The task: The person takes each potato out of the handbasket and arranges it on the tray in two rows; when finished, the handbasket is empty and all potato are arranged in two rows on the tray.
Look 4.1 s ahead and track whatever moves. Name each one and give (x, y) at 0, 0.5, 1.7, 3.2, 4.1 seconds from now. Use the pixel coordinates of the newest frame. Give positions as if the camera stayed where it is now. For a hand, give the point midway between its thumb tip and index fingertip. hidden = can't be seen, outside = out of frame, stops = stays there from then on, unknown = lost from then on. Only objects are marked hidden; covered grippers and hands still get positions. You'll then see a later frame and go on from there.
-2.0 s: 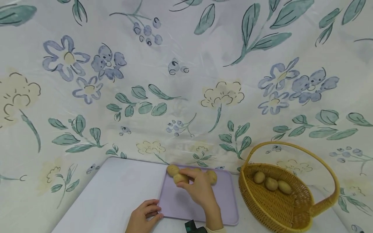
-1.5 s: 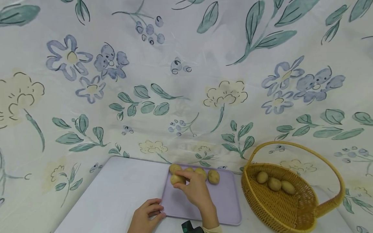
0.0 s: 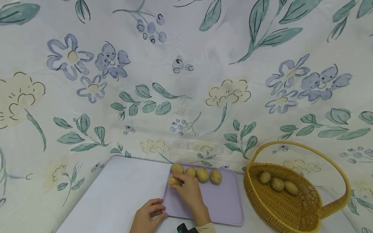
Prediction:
right hand: (167, 181) (169, 180) (170, 180) (178, 174) (208, 168)

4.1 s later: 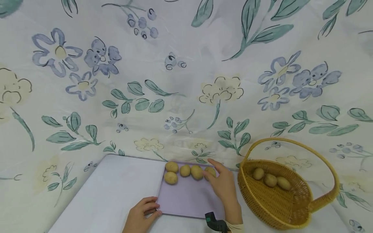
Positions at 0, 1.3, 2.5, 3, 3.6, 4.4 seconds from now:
yellow potato: (284, 183) (284, 183) (285, 186) (278, 192) (278, 196) (278, 201)
right hand: (202, 166) (277, 174) (281, 182) (278, 184) (265, 193) (268, 197)

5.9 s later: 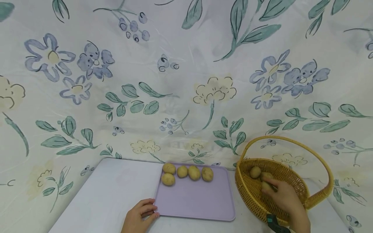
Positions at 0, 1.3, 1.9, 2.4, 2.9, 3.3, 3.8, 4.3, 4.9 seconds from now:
yellow potato: (268, 188) (251, 180) (230, 178) (210, 179) (198, 179) (191, 179) (184, 180) (182, 181) (181, 183)
right hand: (258, 183) (241, 178) (219, 176) (201, 177) (189, 177) (181, 177) (175, 179) (173, 181) (172, 184)

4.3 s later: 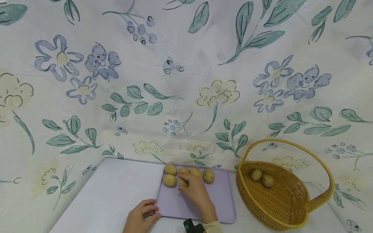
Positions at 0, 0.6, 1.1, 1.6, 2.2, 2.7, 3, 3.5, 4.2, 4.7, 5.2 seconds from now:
right hand: (175, 182) (174, 185) (174, 185) (174, 184) (176, 178) (192, 173) (202, 169) (226, 169) (257, 172) (260, 177) (261, 179)

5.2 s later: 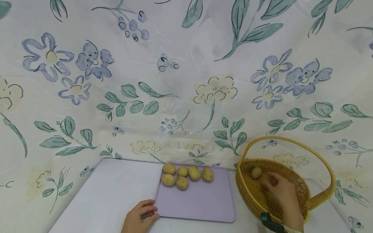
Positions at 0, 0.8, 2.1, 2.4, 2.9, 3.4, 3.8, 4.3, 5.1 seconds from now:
yellow potato: (269, 180) (270, 180) (264, 188) (263, 188) (262, 190) (262, 190) (264, 185) (262, 178) (242, 177)
right hand: (261, 177) (264, 179) (258, 183) (256, 184) (253, 186) (254, 186) (257, 183) (256, 178) (235, 175)

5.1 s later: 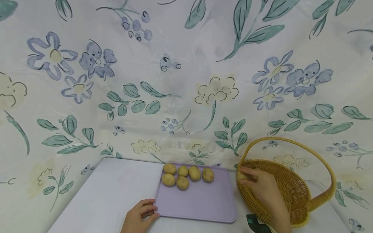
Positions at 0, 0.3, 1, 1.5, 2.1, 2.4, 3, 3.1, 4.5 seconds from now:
yellow potato: (242, 177) (232, 176) (216, 177) (202, 177) (198, 181) (197, 185) (195, 186) (195, 186) (199, 187)
right hand: (236, 175) (227, 175) (209, 177) (196, 176) (191, 182) (190, 185) (187, 187) (188, 187) (239, 175)

